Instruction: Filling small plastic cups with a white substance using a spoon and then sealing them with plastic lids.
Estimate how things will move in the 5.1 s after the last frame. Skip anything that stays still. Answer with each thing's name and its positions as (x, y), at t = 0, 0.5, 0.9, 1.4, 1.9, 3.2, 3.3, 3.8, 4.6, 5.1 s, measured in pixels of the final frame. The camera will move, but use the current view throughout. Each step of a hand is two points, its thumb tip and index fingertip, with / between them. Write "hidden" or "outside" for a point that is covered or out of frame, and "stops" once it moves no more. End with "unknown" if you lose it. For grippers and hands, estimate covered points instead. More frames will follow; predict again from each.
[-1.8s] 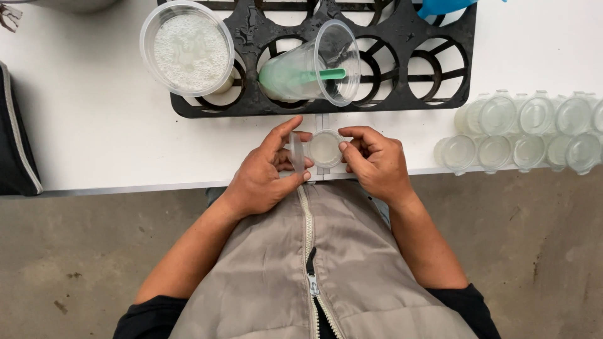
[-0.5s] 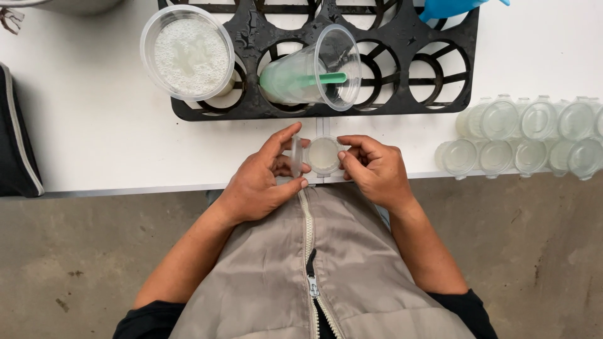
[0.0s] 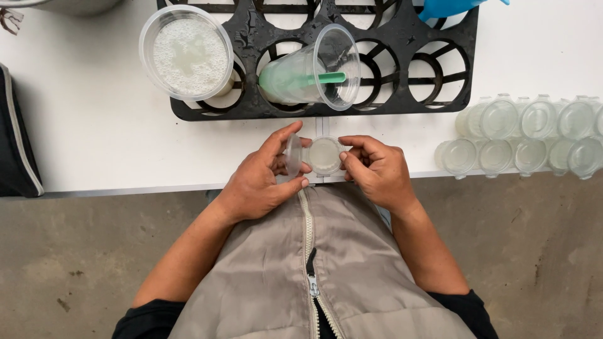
left hand: (304, 182)/(299, 122) (280, 169)/(294, 129) (303, 146)/(309, 135) (309, 149)/(314, 140) (309, 147)/(314, 141) (307, 152)/(316, 150) (306, 153)/(315, 150) (304, 157)/(317, 148) stops
right hand: (347, 156)/(341, 143) (347, 151)/(341, 140) (351, 146)/(339, 142) (343, 148)/(336, 142) (342, 149)/(338, 145) (324, 171)/(331, 139) (316, 169)/(330, 140) (316, 152)/(336, 143) (333, 143)/(336, 146) (329, 166)/(333, 139)

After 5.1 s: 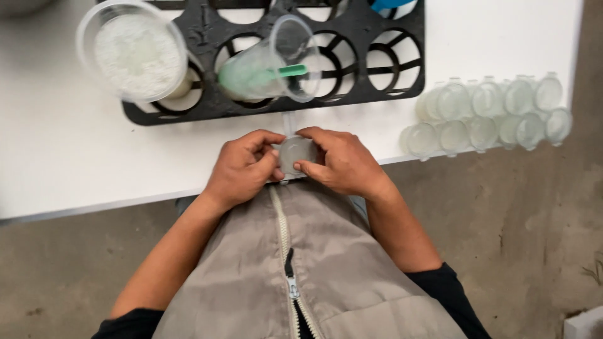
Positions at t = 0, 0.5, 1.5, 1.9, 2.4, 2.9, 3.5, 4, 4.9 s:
small filled plastic cup with hinged lid: (297, 155) (324, 160) (381, 195) (374, 166) (446, 155) (498, 137) stops
left hand: (271, 154)/(285, 142) (298, 162)/(308, 144) (379, 189)/(374, 158) (380, 172)/(375, 146) (409, 184)/(398, 148) (373, 183)/(373, 154) (354, 179)/(355, 149) (303, 188)/(303, 154) (125, 220)/(118, 191)
right hand: (298, 163)/(300, 136) (345, 160)/(340, 142) (402, 177)/(383, 166) (387, 174)/(395, 166) (467, 162)/(468, 156) (513, 153)/(516, 147) (553, 165)/(541, 165) (403, 63)/(402, 56) outside

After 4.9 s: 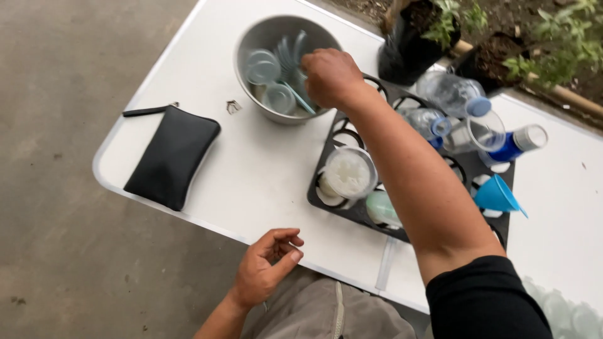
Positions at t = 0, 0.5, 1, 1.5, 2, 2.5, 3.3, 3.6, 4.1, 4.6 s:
stack of empty clear lidded cups: (295, 64) (290, 51) (334, 38) (386, 271) (414, 274) (421, 275) (413, 264) (415, 262) (423, 270) (426, 275)
left hand: (297, 253)/(299, 232) (275, 245)/(279, 225) (289, 241)/(292, 218) (393, 315)/(399, 294) (410, 302)/(405, 269) (416, 302)/(409, 272) (413, 298)/(405, 267) (416, 295)/(407, 264) (419, 302)/(410, 269) (419, 305)/(411, 275)
right hand: (315, 79)/(308, 75) (309, 72)/(312, 76) (345, 73)/(354, 74) (386, 310)/(391, 301) (397, 309)/(411, 281) (403, 302)/(415, 272) (480, 240)/(502, 241) (483, 249)/(503, 249) (409, 307)/(418, 274) (411, 310)/(422, 276)

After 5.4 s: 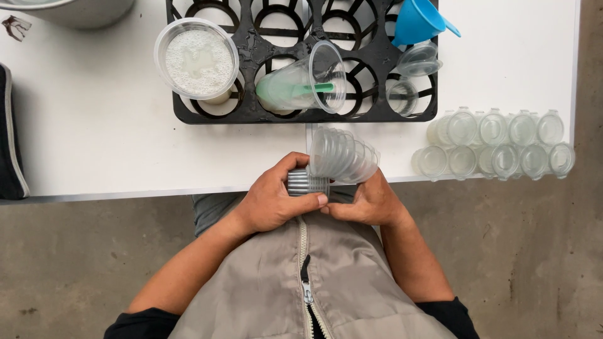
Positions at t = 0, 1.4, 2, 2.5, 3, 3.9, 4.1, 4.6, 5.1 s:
stack of empty clear lidded cups: (328, 163) (307, 154) (322, 156) (303, 151) (299, 152) (321, 159) (319, 159) (318, 155) (322, 159)
empty clear cup with hinged lid: hidden hidden hidden (386, 135) (372, 68) (358, 73) stops
left hand: (326, 199)/(318, 166) (310, 196)/(303, 164) (321, 199)/(315, 166) (307, 188)/(301, 155) (301, 193)/(297, 158) (320, 198)/(317, 165) (319, 198)/(316, 167) (314, 192)/(312, 163) (314, 193)/(315, 163)
right hand: (316, 205)/(321, 163) (428, 111)/(431, 107) (314, 203)/(318, 164) (359, 172)/(378, 138) (355, 98)/(401, 72) (308, 208)/(313, 171) (310, 207)/(312, 171) (314, 205)/(309, 165) (315, 206)/(314, 167)

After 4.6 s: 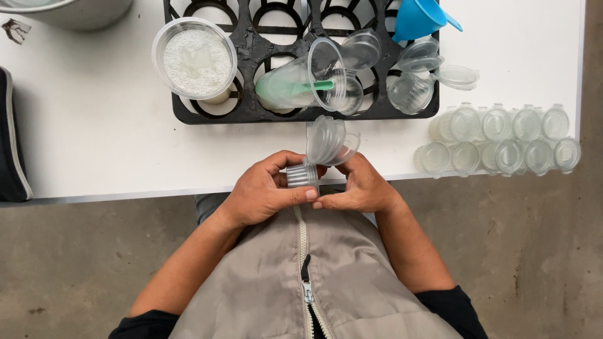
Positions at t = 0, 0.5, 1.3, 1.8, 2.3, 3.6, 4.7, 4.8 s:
stack of empty clear lidded cups: (318, 153) (322, 158) (321, 162) (312, 154) (305, 150) hidden hidden hidden
empty clear cup with hinged lid: hidden hidden hidden (337, 159) (395, 85) (372, 81) stops
empty clear cup with hinged lid: hidden hidden hidden hidden hidden (356, 156) (349, 142) (349, 142)
empty clear cup with hinged lid: hidden hidden hidden hidden hidden (301, 156) (276, 159) (275, 158)
left hand: (313, 191)/(312, 162) (314, 192)/(314, 162) (317, 195)/(316, 166) (309, 186)/(308, 154) (301, 184)/(300, 151) (302, 184)/(298, 148) (282, 181)/(285, 137) (281, 181)/(285, 137)
right hand: (314, 204)/(309, 164) (315, 205)/(313, 166) (318, 206)/(319, 170) (328, 194)/(335, 158) (373, 114)/(396, 94) (341, 188)/(355, 149) (384, 149)/(391, 136) (384, 142)/(390, 129)

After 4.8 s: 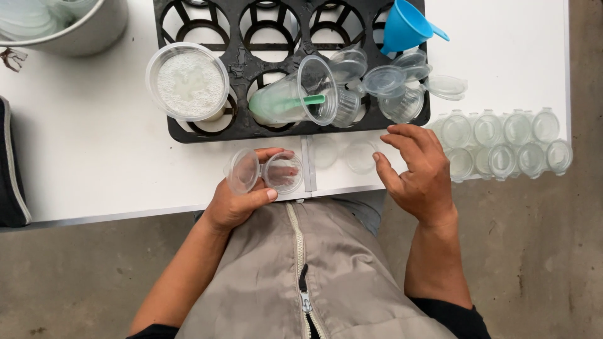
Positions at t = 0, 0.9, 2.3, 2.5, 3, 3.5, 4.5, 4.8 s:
green plastic spoon: (295, 103) (287, 103) (334, 91) (344, 88) (348, 117) (318, 135) stops
empty clear cup with hinged lid: (270, 171) (266, 173) (265, 170) (264, 166) (269, 148) stops
left hand: (277, 194)/(279, 150) (273, 197)/(277, 152) (275, 192)/(272, 148) (277, 192)/(275, 141) (284, 174)/(280, 123) (282, 171)/(277, 116) stops
right hand: (376, 151)/(382, 138) (314, 98)/(319, 97) (379, 86)/(370, 86) (397, 84)/(387, 82) (410, 102)/(395, 103) (371, 124)/(361, 124) (371, 146)/(374, 146) (373, 147)/(374, 148)

